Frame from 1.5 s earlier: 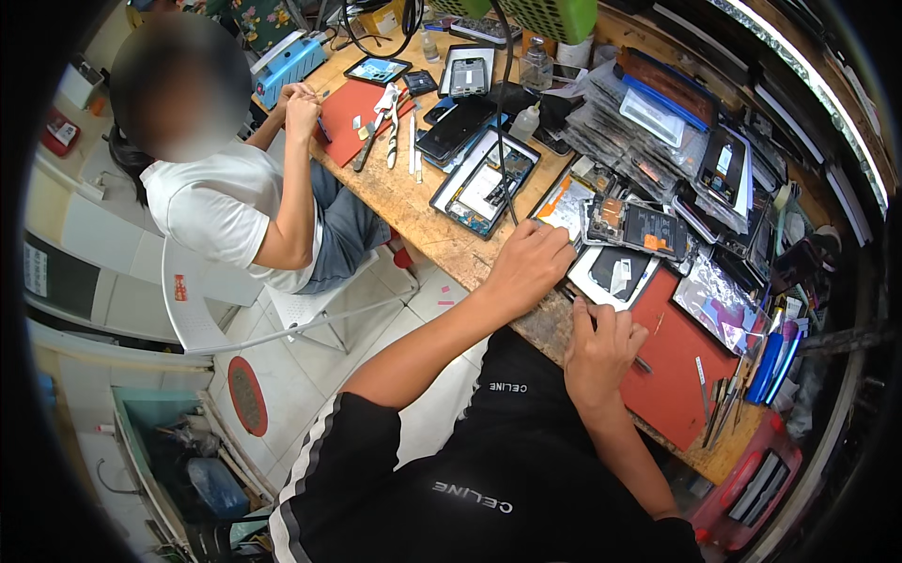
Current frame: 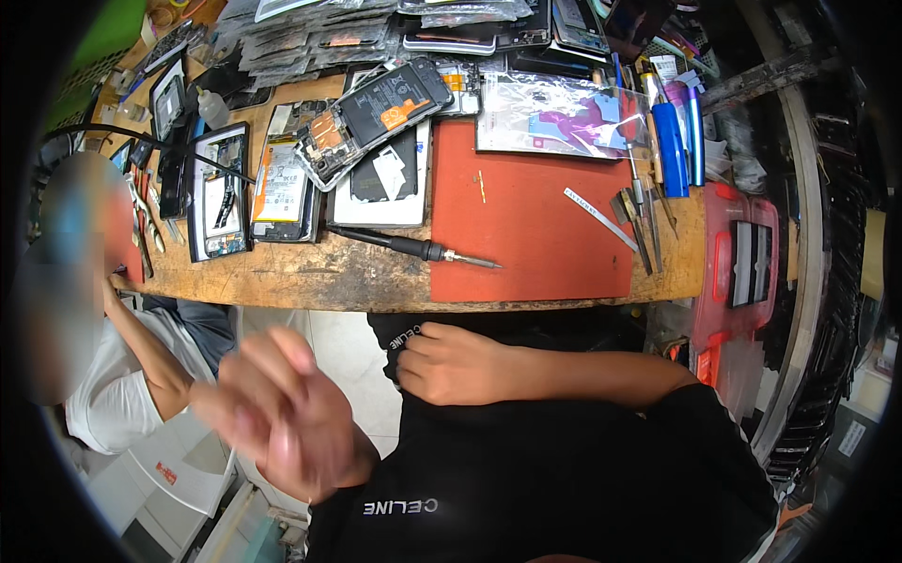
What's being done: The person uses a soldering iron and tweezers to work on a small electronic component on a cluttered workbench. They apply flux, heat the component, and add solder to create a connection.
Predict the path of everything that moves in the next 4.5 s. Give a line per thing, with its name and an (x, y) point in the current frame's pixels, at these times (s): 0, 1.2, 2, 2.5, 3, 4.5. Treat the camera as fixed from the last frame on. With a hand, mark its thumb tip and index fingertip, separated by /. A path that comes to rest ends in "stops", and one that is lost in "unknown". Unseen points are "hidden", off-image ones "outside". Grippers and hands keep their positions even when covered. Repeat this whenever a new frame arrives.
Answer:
small gold flex cable: (482, 186) (484, 178) (530, 193) (527, 196) (546, 201) (520, 210)
left hand: (281, 432)/(247, 418) (391, 259)/(401, 230) (493, 188)/(490, 183) (488, 178)/(489, 178) (503, 187)/(503, 193) (487, 214)/(477, 194)
right hand: (419, 378)/(408, 366) (475, 195)/(490, 187) (512, 196)/(500, 192) (504, 215)/(495, 205) (517, 212)/(513, 207) (500, 201)/(490, 197)

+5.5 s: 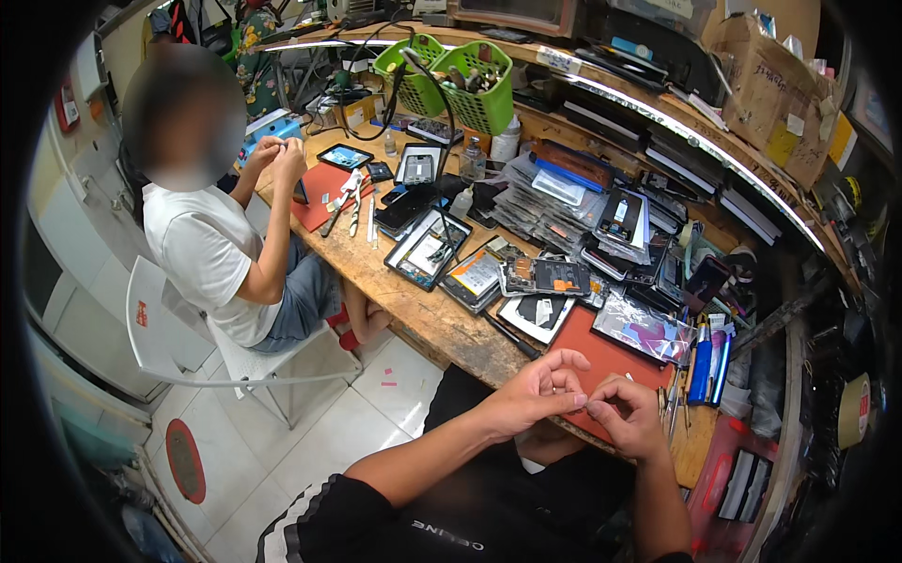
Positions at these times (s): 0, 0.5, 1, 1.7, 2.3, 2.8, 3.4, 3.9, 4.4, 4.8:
small gold flex cable: (586, 404) hidden hidden hidden hidden hidden (556, 462) (554, 452) (549, 466) (552, 464)
left hand: (584, 397)/(588, 367) (575, 445)/(588, 413) (570, 453)/(579, 419) (349, 189)/(338, 160) (362, 188)/(357, 155) (530, 437)/(531, 394) (550, 466)/(555, 411) stops
right hand: (587, 409)/(588, 405) (578, 455)/(578, 452) (568, 456)/(566, 456) unknown

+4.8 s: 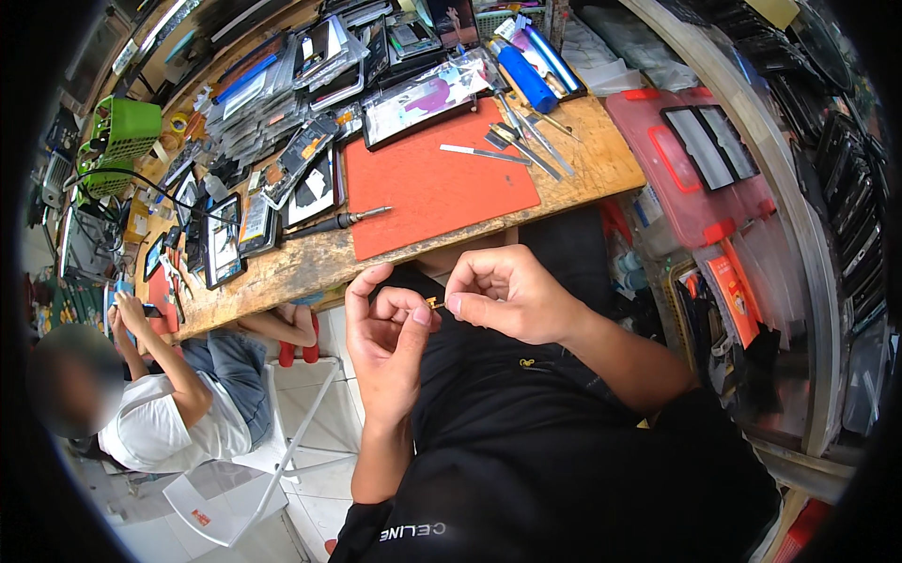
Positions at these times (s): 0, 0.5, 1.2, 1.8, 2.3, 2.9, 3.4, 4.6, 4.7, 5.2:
small gold flex cable: (437, 304) (435, 298) (427, 307) (425, 312) (442, 335) (437, 326) (429, 313) (384, 253) (371, 238) (359, 236)
left hand: (423, 307)/(383, 261) (420, 306)/(376, 266) (412, 313)/(373, 276) (423, 326)/(391, 321) (437, 338)/(424, 352) (428, 333)/(389, 300) (438, 323)/(405, 289) (382, 263)/(386, 255) (364, 248)/(369, 240) (347, 250)/(354, 234)
right hand: (447, 305)/(449, 306) (460, 277)/(458, 286) (444, 299)/(444, 305) (436, 305)/(433, 306) (444, 326)/(441, 325) (446, 323)/(438, 318) (431, 322)/(433, 318) (598, 157)/(586, 135) (609, 178)/(595, 155) (596, 195)/(591, 189)

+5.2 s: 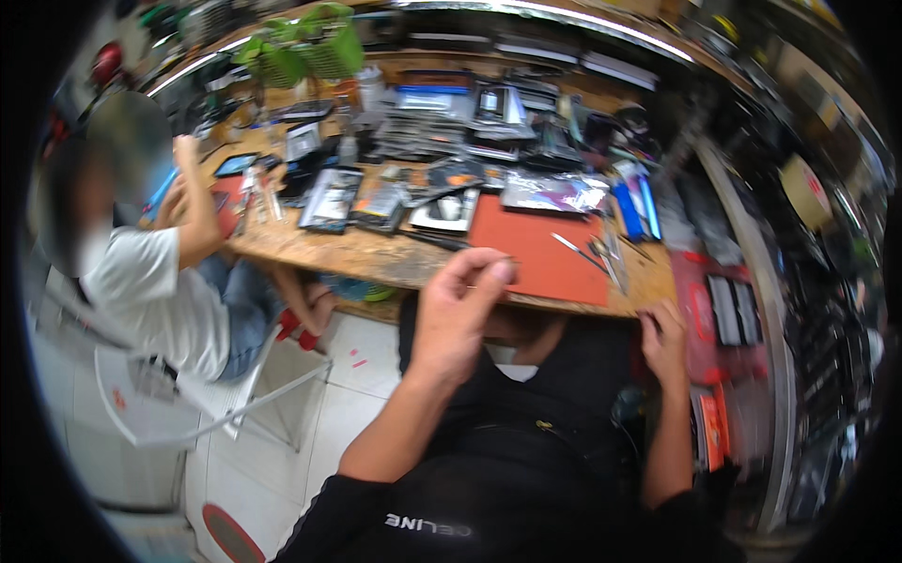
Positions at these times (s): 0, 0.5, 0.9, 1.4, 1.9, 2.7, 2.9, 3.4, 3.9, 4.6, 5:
small gold flex cable: (513, 262) (540, 295) (534, 310) (542, 299) (529, 302) (544, 319) (541, 316) (541, 313) (533, 316) (535, 313) (522, 312)
small gray razor blade: (597, 248) (597, 248) (597, 248) (597, 248) (597, 248) (541, 327) (538, 321) (534, 323) (530, 323) (528, 319) (520, 317)
left hand: (502, 266)/(505, 259) (519, 296)/(518, 290) (520, 311)/(522, 303) (520, 298)/(519, 301) (512, 301)/(512, 304) (536, 321)/(532, 317) (535, 321)/(530, 315) (535, 323)/(533, 316) (529, 323)/(523, 318) (525, 321)/(527, 313) (512, 321)/(515, 317)
right hand: (643, 316)/(643, 310) (554, 306)/(547, 289) (549, 311)/(541, 308) (562, 308)/(554, 296) (550, 340)/(549, 312) (562, 331)/(566, 312) (557, 330)/(567, 312) (554, 330)/(566, 319) (550, 330)/(562, 322) (553, 328)/(564, 320) (546, 329)/(555, 322)

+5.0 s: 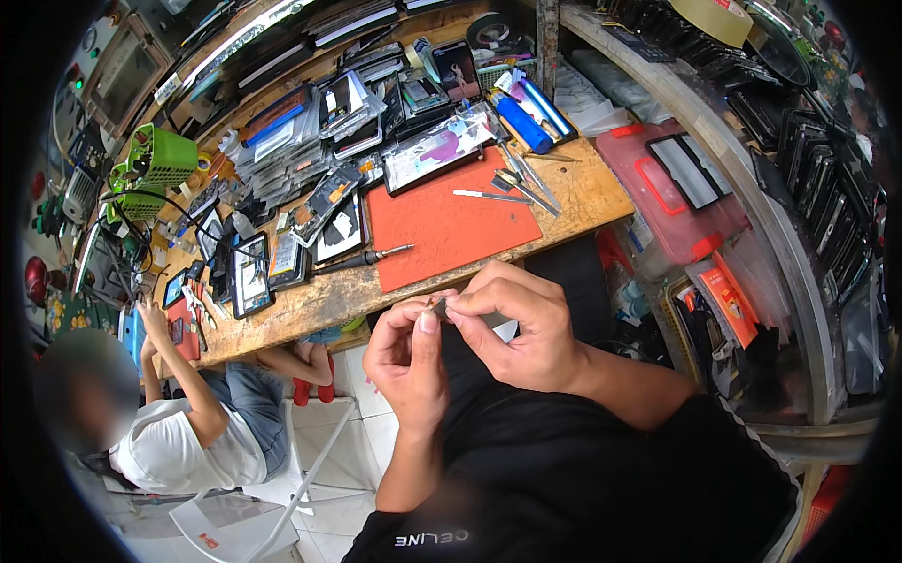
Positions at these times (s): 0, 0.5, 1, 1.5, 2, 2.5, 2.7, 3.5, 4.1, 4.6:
small gray razor blade: (440, 307) (444, 308) (444, 310) (448, 308) (461, 292) (464, 293) (461, 302) (460, 309) (484, 249) (477, 187)
left hand: (425, 320)/(428, 313) (425, 321)/(426, 312) (431, 321)/(430, 308) (436, 321)/(439, 309) (429, 314)/(438, 301) (438, 322)/(394, 295) (447, 325)/(370, 296) (405, 334)/(407, 318) (395, 309)/(391, 306) (435, 302)/(391, 273)
right hand: (460, 315)/(457, 308) (461, 313)/(459, 305) (460, 314)/(458, 307) (459, 309)/(459, 304) (470, 292)/(465, 284) (469, 310)/(471, 301) (465, 320)/(467, 311) (469, 333)/(465, 316) (489, 247)/(483, 237) (438, 277)/(439, 272)

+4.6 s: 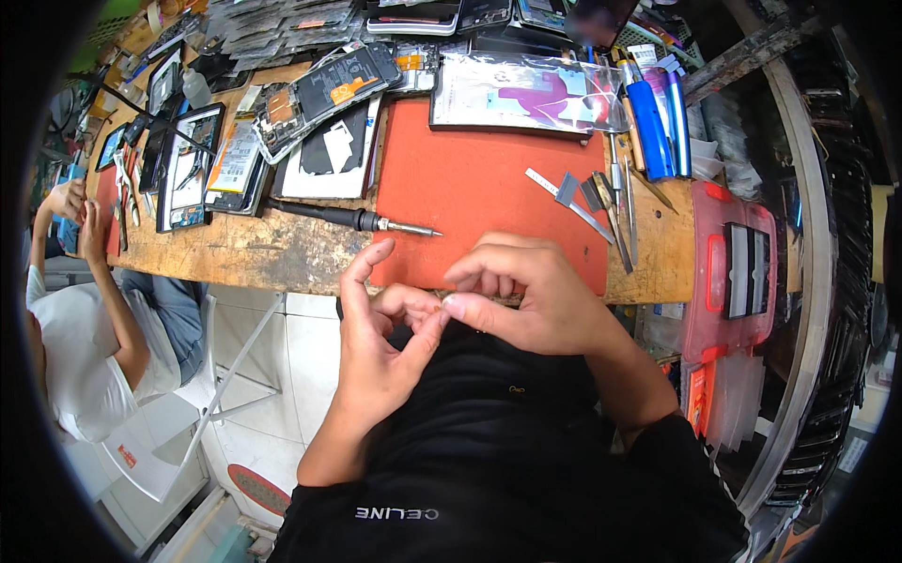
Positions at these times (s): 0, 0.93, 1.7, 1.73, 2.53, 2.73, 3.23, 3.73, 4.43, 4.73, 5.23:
metal tweezers: (630, 211) (630, 211) (630, 211) (630, 203) (667, 213) (681, 208) (516, 234) (533, 243) (527, 244) (527, 244) (519, 253)
left hand: (439, 313)/(389, 246) (428, 283)/(440, 259) (414, 301)/(431, 258) (414, 302)/(431, 258) (410, 295)/(431, 251) (408, 291)/(431, 249) (409, 286)/(432, 247) (411, 289)/(433, 248) (409, 287)/(432, 248) (411, 290)/(430, 265) (269, 255)/(260, 246)
right hand: (461, 295)/(463, 281) (497, 232)/(498, 241) (608, 230)/(612, 225) (625, 228)/(631, 222) (686, 234)/(693, 225) (700, 241)/(713, 227) (493, 234)/(492, 204) (503, 233)/(498, 204) (496, 238)/(496, 208) (497, 237)/(496, 209) (484, 239)/(486, 201)

